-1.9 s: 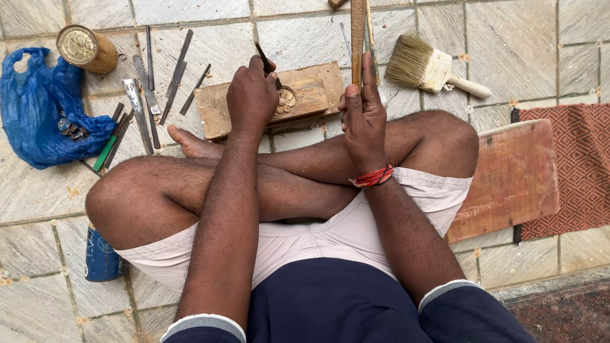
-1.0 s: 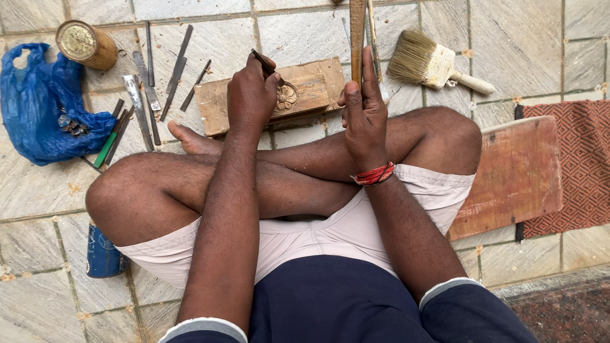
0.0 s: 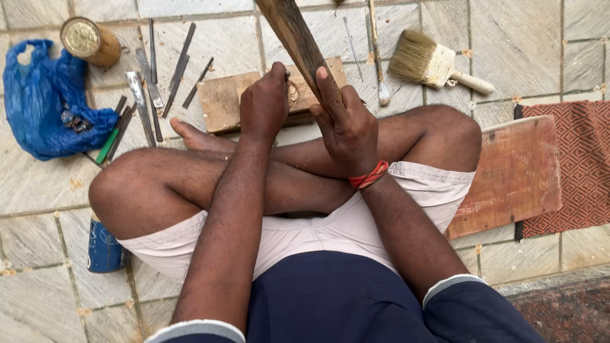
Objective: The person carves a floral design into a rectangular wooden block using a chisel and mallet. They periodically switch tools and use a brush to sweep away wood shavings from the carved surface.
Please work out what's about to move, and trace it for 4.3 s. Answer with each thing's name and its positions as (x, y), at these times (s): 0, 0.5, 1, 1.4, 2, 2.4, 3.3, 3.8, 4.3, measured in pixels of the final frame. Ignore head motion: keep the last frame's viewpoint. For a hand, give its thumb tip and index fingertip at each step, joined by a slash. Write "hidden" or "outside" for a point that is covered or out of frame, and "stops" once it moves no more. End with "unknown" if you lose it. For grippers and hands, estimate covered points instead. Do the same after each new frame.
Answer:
small dark metal chisel: (286, 76) (279, 73) (273, 69) (273, 64) (275, 64) (283, 70) (274, 68) (269, 67) (251, 62)
long flat wooden mallet stick: (297, 40) (335, 37) (356, 42) (345, 42) (334, 44) (336, 48) (331, 45) (339, 44) (347, 46)
left hand: (283, 80)/(279, 77) (293, 95)/(297, 94) (279, 71)/(271, 70) (278, 75)/(275, 67) (280, 76)/(279, 71) (280, 79)/(282, 74) (275, 78)/(274, 79) (278, 74)/(272, 70) (264, 70)/(258, 63)
right hand: (308, 108)/(316, 71) (333, 85)/(351, 51) (348, 78)/(366, 48) (339, 84)/(358, 50) (331, 92)/(348, 56) (328, 113)/(357, 78) (329, 90)/(346, 55) (334, 85)/(352, 52) (340, 82)/(359, 50)

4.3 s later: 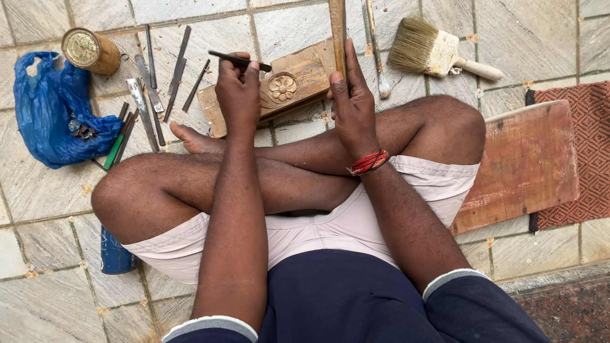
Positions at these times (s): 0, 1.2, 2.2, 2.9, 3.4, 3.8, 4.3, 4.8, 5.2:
small dark metal chisel: (239, 60) (227, 35) (210, 29) stops
long flat wooden mallet stick: (337, 38) outside outside outside stops
thin long-handled brush: (376, 43) (376, 43) (376, 43) (336, 32) (291, 39) (281, 37) (284, 44) (282, 35) (293, 32)
wooden block with floral carving: (274, 90) (274, 90) (273, 83) (257, 76) (256, 80) (259, 81) (260, 81) stops
left hand: (256, 66)/(250, 60) (226, 56)/(225, 45) (266, 99)/(277, 63) (253, 123)/(240, 87) (254, 117)/(243, 88) stops
right hand: (332, 76)/(350, 42) (417, 20)/(432, 22) (378, 58)/(390, 52) (297, 67)/(296, 61) (284, 75)/(285, 70) (280, 75)/(280, 66) (284, 77)/(286, 69) (281, 66)/(285, 59) (289, 58)/(295, 53)

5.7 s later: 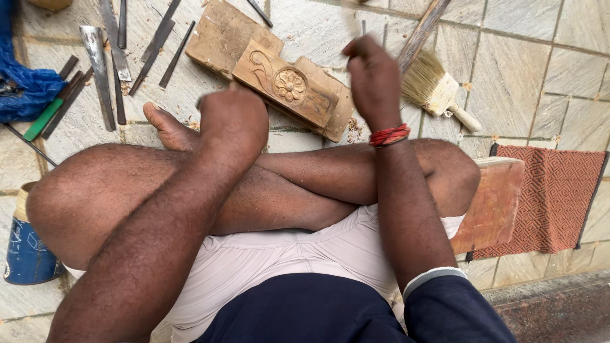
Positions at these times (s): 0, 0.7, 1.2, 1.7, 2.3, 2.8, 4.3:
thin long-handled brush: (329, 43) (312, 36) (360, 24) (346, 43) (352, 39) stops
wooden block with floral carving: (272, 75) (277, 68) (281, 64) (276, 63) (279, 57) (293, 53) (287, 62)
left hand: (253, 127)/(238, 110) (304, 131)/(265, 86) (300, 124)/(274, 88) (305, 128)/(268, 87) (279, 115)/(261, 61) (270, 111)/(260, 53) (286, 186)/(280, 178)
right hand: (351, 54)/(343, 53) (321, 79)/(321, 79) (358, 74)/(362, 61) (335, 72)/(335, 66) (316, 98)/(319, 88) (314, 112)/(310, 108) (348, 114)/(338, 114)

